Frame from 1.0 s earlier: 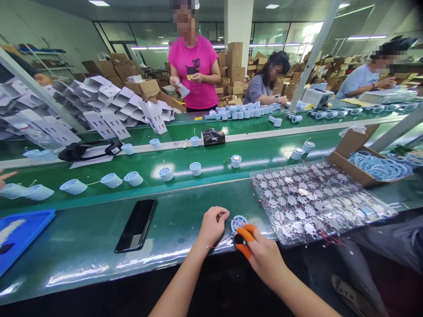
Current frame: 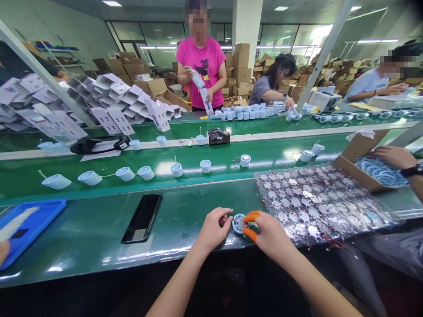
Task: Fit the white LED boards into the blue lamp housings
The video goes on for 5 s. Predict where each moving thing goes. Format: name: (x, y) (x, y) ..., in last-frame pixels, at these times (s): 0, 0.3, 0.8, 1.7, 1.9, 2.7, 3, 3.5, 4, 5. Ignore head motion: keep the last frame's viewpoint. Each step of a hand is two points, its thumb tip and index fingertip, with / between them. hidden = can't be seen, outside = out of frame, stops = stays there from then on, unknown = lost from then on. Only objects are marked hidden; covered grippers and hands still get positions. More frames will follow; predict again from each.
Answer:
blue lamp housing: (239, 224) (238, 222) (256, 223) (251, 156) (243, 160) stops
blue lamp housing: (206, 166) (206, 166) (206, 166) (206, 166) (208, 173) (218, 212) (224, 214) (227, 214) (231, 215) (232, 217)
white LED board: (243, 224) (238, 219) (251, 226) (254, 153) (243, 157) stops
white LED board: hidden hidden hidden hidden (326, 207) (243, 223) (242, 225) (240, 223) (232, 222) (223, 216)
left hand: (231, 218)/(235, 214) (232, 225)/(242, 220) (253, 237)/(254, 217) (237, 164)/(233, 155) (223, 165)/(220, 158) (211, 205)/(212, 208) (213, 211)/(216, 214) (229, 222)/(242, 207) (220, 218)/(227, 219) (216, 216)/(221, 213)
right hand: (246, 228)/(243, 224) (243, 226)/(239, 224) (248, 239)/(261, 209) (325, 206)/(319, 199) (323, 209)/(321, 207) (255, 229)/(246, 225) (245, 230)/(244, 222) (242, 231)/(239, 219) (232, 230)/(228, 214) (233, 217)/(227, 213)

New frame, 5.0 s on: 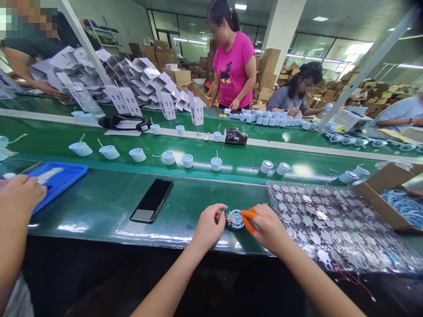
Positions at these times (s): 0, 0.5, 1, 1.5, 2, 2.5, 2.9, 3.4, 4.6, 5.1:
blue lamp housing: (235, 219) (240, 216) (241, 216) (241, 216) (240, 216) (257, 218) (324, 216) (259, 161) (268, 165) (268, 165)
blue lamp housing: (216, 164) (216, 164) (216, 164) (216, 164) (216, 164) (216, 164) (216, 164) hidden (240, 214) (236, 218)
white LED board: (233, 217) (237, 215) (246, 213) (243, 211) (240, 211) (256, 219) (344, 214) (262, 159) (269, 162) (269, 162)
white LED board: hidden hidden hidden hidden hidden hidden hidden hidden (258, 197) (282, 199)
left hand: (226, 215)/(230, 213) (231, 215)/(234, 221) (232, 214)/(236, 215) (232, 219)/(243, 214) (232, 220)/(241, 213) (247, 234)/(256, 218) (267, 223)/(280, 210) (250, 166)/(248, 157) (230, 217)/(235, 223) (224, 214)/(227, 217)
right hand: (244, 220)/(238, 215) (241, 229)/(238, 217) (248, 223)/(245, 216) (245, 222)/(241, 217) (246, 220)/(240, 217) (251, 234)/(261, 206) (277, 229)/(287, 209) (333, 223)/(324, 211) (263, 200)/(262, 194) (279, 203)/(285, 196)

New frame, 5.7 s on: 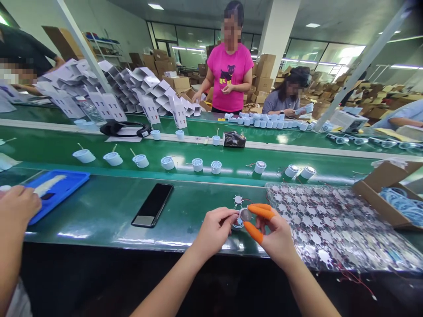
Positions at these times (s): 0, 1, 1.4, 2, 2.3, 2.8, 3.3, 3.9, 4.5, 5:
blue lamp housing: (238, 223) (236, 221) (235, 224) (235, 222) (235, 223) (234, 224) (235, 224) (247, 226) (238, 222) (265, 159)
white LED board: (245, 215) (240, 216) (239, 220) (237, 219) (237, 220) (233, 221) (232, 223) (251, 232) hidden hidden
left hand: (236, 216)/(242, 218) (227, 221)/(229, 224) (226, 225)/(231, 220) (226, 222)/(231, 218) (227, 227)/(231, 219) (225, 229)/(234, 218) (225, 228)/(232, 218) (244, 246)/(243, 216) (232, 231)/(234, 209) (265, 167)/(261, 157)
right hand: (249, 224)/(249, 210) (244, 226)/(239, 219) (245, 229)/(238, 222) (244, 228)/(239, 222) (244, 229)/(238, 222) (240, 228)/(237, 223) (240, 231)/(235, 225) (244, 236)/(253, 211) (240, 215)/(239, 206) (243, 207)/(239, 202)

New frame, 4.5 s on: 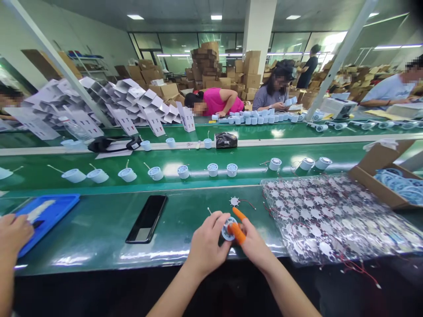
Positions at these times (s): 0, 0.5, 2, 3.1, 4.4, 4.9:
blue lamp housing: (229, 229) (257, 157) (266, 164) stops
blue lamp housing: (232, 169) (232, 169) (232, 169) (239, 221) hidden hidden
blue lamp housing: (212, 169) (212, 169) (212, 169) (212, 169) (212, 169) (243, 182)
white LED board: (235, 202) hidden (252, 211) (240, 220) hidden hidden
left hand: (228, 236)/(228, 213) (257, 165)/(253, 155) (229, 215)/(234, 202) (242, 233)/(245, 220) (235, 160)/(231, 157) (245, 191)/(241, 177)
right hand: (234, 219)/(234, 209) (239, 210)/(234, 204) (248, 215)/(251, 206) (244, 228)/(243, 218) unknown

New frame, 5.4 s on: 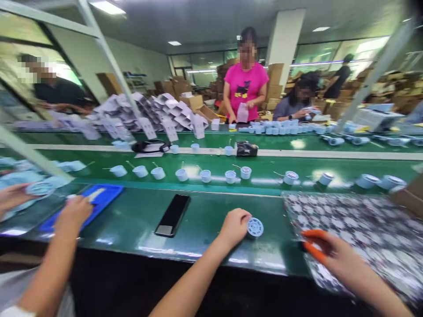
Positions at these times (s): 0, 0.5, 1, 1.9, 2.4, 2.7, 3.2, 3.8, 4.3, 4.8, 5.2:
blue lamp housing: (254, 227) (258, 230) (259, 238) (258, 233) (263, 237) (291, 248) (300, 182) (292, 174) stops
blue lamp housing: (230, 176) (230, 176) (230, 176) (230, 176) (230, 176) (230, 176) (230, 176) (263, 174) (248, 206) (249, 224) (256, 225)
white LED board: (301, 245) (275, 243) (268, 233) (259, 229) (264, 234) (287, 256) (291, 204) (293, 171) stops
white LED board: hidden hidden hidden hidden hidden hidden hidden hidden (349, 220) (293, 220) (262, 225)
left hand: (248, 217)/(253, 219) (247, 223)/(253, 227) (256, 230)/(266, 224) (249, 235)/(260, 228) (265, 247)/(264, 230) (280, 260)/(280, 234) (290, 189)/(292, 178) (258, 175)/(256, 169) (251, 213)/(250, 202) (245, 216)/(248, 221) (251, 222)/(248, 235)
right hand: (297, 243)/(293, 239) (276, 250)/(276, 241) (271, 242)/(264, 226) (265, 238)/(259, 233) (265, 245)/(265, 227) (275, 261)/(293, 228) (342, 248)/(341, 236) (333, 222)/(333, 219) (345, 223)/(348, 216) (297, 224)/(298, 219) (258, 230)/(265, 223)

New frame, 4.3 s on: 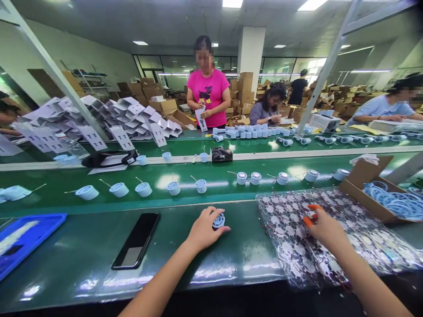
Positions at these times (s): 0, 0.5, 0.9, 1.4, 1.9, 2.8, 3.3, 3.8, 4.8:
blue lamp housing: (218, 220) (220, 240) (228, 239) (229, 249) (229, 253) (229, 251) (245, 262) (262, 224) (283, 177)
blue lamp housing: (201, 186) (201, 186) (201, 186) (201, 186) (201, 186) (201, 186) (201, 186) (201, 186) (242, 230)
white LED board: (311, 214) (263, 226) (235, 236) (235, 237) (237, 239) (228, 251) (240, 268) (258, 221) (284, 174)
left hand: (225, 224)/(225, 212) (219, 229)/(223, 233) (225, 234)/(223, 250) (222, 236)/(222, 245) (222, 247)/(227, 232) (222, 250)/(232, 243) (245, 273)/(243, 249) (255, 228)/(258, 213) (236, 237)/(232, 230)
right hand: (307, 218)/(309, 211) (266, 231)/(268, 223) (232, 242)/(239, 232) (234, 244)/(239, 238) (237, 247)/(240, 236) (232, 255)/(231, 251) (239, 272)/(249, 235) (277, 252)/(282, 234) (297, 230)/(295, 221)

